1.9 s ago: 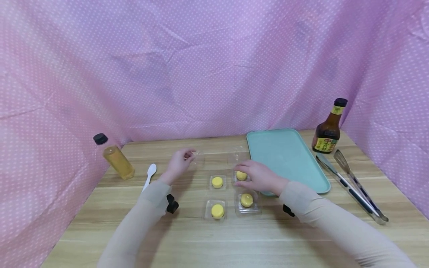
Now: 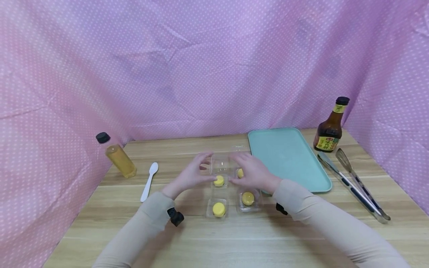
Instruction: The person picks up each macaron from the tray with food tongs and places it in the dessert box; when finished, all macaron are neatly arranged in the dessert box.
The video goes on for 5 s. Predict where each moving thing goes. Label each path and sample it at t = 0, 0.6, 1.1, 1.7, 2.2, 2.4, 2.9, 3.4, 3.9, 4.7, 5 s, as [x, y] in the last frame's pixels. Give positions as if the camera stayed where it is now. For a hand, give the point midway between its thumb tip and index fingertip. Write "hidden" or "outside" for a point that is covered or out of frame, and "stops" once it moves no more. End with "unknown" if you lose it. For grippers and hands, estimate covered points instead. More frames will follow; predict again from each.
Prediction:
clear plastic dessert box lid: [221, 165] [219, 174] [218, 177] stops
left hand: [213, 166] [212, 174] [213, 177] stops
right hand: [227, 169] [223, 174] [222, 177] [222, 180] [221, 179] [221, 179] [221, 179] [221, 179] [228, 167] [247, 157] [247, 158]

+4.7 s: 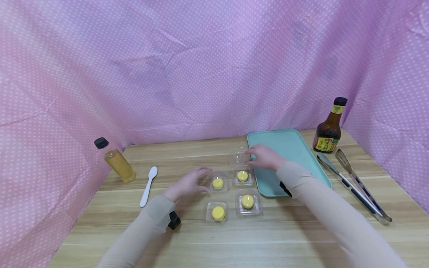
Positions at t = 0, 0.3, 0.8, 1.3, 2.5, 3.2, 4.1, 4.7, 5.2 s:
clear plastic dessert box lid: [239, 157] [239, 157] [238, 157] [238, 156] [236, 145] [223, 168] [218, 187] [216, 203] [217, 209]
left hand: [210, 182] [210, 183] [210, 183] [210, 183] [209, 169] [216, 176] [210, 188] [209, 202] [211, 209]
right hand: [245, 159] [245, 160] [244, 163] [245, 158] [244, 147] [230, 164] [221, 186] [217, 204] [217, 211]

